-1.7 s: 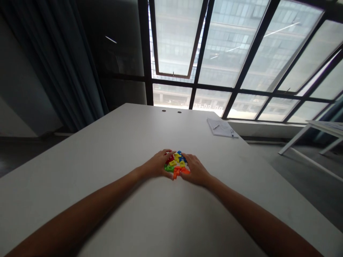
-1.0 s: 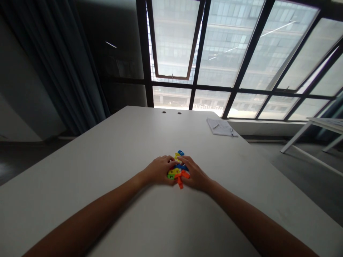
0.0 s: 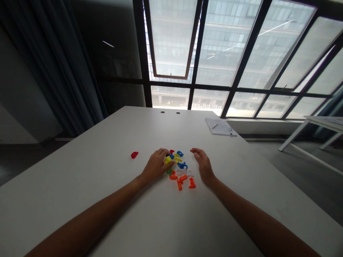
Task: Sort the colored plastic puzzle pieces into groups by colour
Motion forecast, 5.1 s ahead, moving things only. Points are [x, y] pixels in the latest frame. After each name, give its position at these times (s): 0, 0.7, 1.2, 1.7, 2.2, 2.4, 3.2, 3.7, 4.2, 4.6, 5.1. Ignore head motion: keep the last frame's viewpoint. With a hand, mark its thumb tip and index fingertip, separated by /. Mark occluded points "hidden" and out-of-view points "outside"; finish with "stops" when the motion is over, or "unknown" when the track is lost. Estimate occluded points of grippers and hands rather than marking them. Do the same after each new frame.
pile of colored plastic puzzle pieces: [178, 168] [179, 169] [173, 169] [173, 169] [173, 169] [175, 168] [174, 170] [176, 170] [172, 170] [168, 170] [173, 168]
left hand: [174, 162]/[172, 157] [179, 163]/[181, 159] [166, 153]/[166, 151] [163, 162]/[166, 157] [149, 182]/[159, 159] [159, 174]/[163, 162] [166, 166]/[167, 161] [171, 171]/[170, 168] [166, 165]/[165, 163] [149, 158]/[144, 153] [181, 170]/[181, 152]
right hand: [194, 154]/[192, 151] [192, 157]/[190, 156] [191, 159]/[188, 158] [191, 160]/[187, 159] [191, 174]/[190, 162] [192, 187]/[189, 167] [189, 164]/[184, 161] [184, 171]/[184, 167] [188, 160]/[188, 156] [180, 199]/[176, 196] [196, 152]/[196, 154]

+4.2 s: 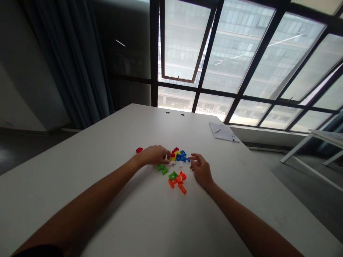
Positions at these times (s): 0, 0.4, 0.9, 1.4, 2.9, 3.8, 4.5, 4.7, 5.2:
pile of colored plastic puzzle pieces: [175, 168] [171, 167] [175, 166] [168, 161] [133, 157] [133, 157] [133, 157] [135, 159] [136, 160]
left hand: [169, 163]/[168, 161] [153, 155]/[148, 150] [183, 169]/[184, 151] [196, 160]/[193, 151] [172, 170]/[179, 170] [178, 183]/[180, 163] [174, 170]/[175, 163] [159, 146]/[158, 140] [146, 158]/[148, 143]
right hand: [191, 160]/[191, 156] [182, 195]/[177, 192] [199, 153]/[199, 155] [207, 152]/[206, 154] [204, 153]/[202, 153] [187, 182]/[189, 164] stops

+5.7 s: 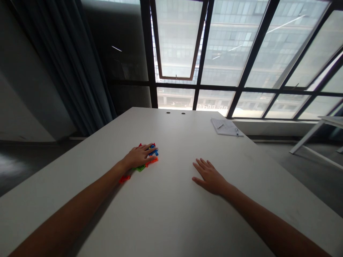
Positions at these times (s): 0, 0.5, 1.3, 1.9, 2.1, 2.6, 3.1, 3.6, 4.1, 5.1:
pile of colored plastic puzzle pieces: [144, 159] [184, 177] [187, 176] [193, 179] [194, 182] [188, 183] [187, 188] [187, 190] stops
red L-shaped puzzle piece: hidden hidden [194, 160] [196, 164] [197, 166] [196, 167] [196, 172] [196, 175] stops
red notched puzzle piece: hidden hidden hidden hidden hidden [180, 170] [181, 175] [179, 178] stops
red angular puzzle piece: hidden hidden [177, 168] [177, 170] [177, 171] [176, 173] [173, 177] [171, 182] stops
left hand: [155, 157]/[157, 149] [193, 178]/[196, 167] [146, 171]/[149, 158] [191, 176]/[191, 162] [192, 178]/[193, 163] [175, 165]/[180, 159] [176, 164]/[181, 165] [182, 166]/[187, 162] [184, 165]/[185, 165] [185, 164]/[186, 158]
right hand: [192, 179]/[193, 163] [202, 164]/[199, 156] [196, 168]/[194, 158] [202, 164]/[198, 162] [203, 165]/[199, 164] [203, 169]/[196, 166] [202, 167]/[196, 165] [193, 163]/[188, 162] [193, 165]/[187, 158] [192, 165]/[191, 160]

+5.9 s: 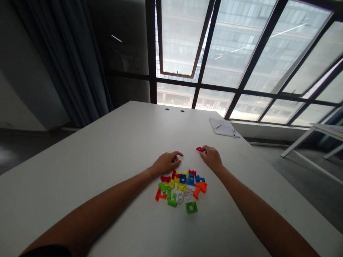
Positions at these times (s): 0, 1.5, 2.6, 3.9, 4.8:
red square puzzle piece: [200, 149] [180, 133] stops
red L-shaped puzzle piece: [192, 173] [191, 172] [184, 155] [178, 136] [178, 136]
red notched puzzle piece: [175, 175] [175, 175] [175, 175] [175, 175] [180, 155]
left hand: [180, 162]/[183, 157] [180, 162]/[182, 162] [182, 158]/[181, 155] [181, 161]/[182, 161] [180, 154]/[180, 152]
right hand: [201, 152]/[202, 151] [193, 175]/[189, 170] [191, 160]/[190, 151] [185, 149]/[182, 149] [187, 155]/[185, 145]

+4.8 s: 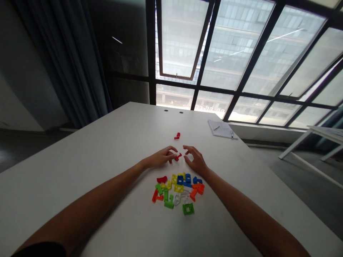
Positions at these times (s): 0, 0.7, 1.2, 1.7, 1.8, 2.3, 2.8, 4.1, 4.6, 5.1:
red notched puzzle piece: [178, 156] [177, 157] [178, 154] [178, 150] [177, 145] [175, 138] stops
red angular puzzle piece: [162, 179] [162, 179] [162, 179] [162, 179] [162, 179] [162, 179] [170, 167] [183, 149] [180, 138] [180, 138]
left hand: [178, 155]/[178, 153] [176, 152]/[177, 154] [178, 156]/[176, 152] [176, 157]/[176, 156] [176, 157]/[176, 156] [174, 166]/[172, 165] [171, 171]/[173, 168] [174, 152]/[173, 149] [175, 154]/[175, 152] [178, 179]/[180, 174]
right hand: [185, 156]/[183, 146] [181, 159]/[178, 158] [182, 157]/[181, 157] [182, 155]/[180, 152] [180, 152]/[179, 145] [181, 151]/[180, 148] [182, 151]/[180, 149] [185, 152]/[186, 148] [184, 153]/[184, 146] [184, 153]/[184, 152]

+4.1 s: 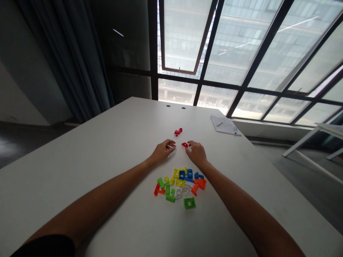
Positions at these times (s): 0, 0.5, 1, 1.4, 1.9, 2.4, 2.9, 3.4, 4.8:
red angular puzzle piece: [185, 145] [182, 134] stops
yellow square puzzle piece: [176, 173] [176, 173] [177, 172] [177, 167] [177, 149] [171, 166] [178, 155] [179, 149] [193, 137]
left hand: [176, 148]/[175, 144] [177, 149]/[176, 148] [179, 174]/[181, 169] [180, 164]/[182, 164] [178, 147]/[177, 145] [179, 149]/[179, 148] [179, 160]/[180, 153] [180, 152]/[177, 148] [179, 156]/[181, 155]
right hand: [187, 147]/[188, 143] [186, 149]/[186, 142] [186, 149]/[186, 147] [186, 149]/[186, 147] [179, 155]/[178, 151] [180, 155]/[178, 153] [181, 151]/[179, 150] [179, 154]/[179, 147] [190, 146]/[190, 141]

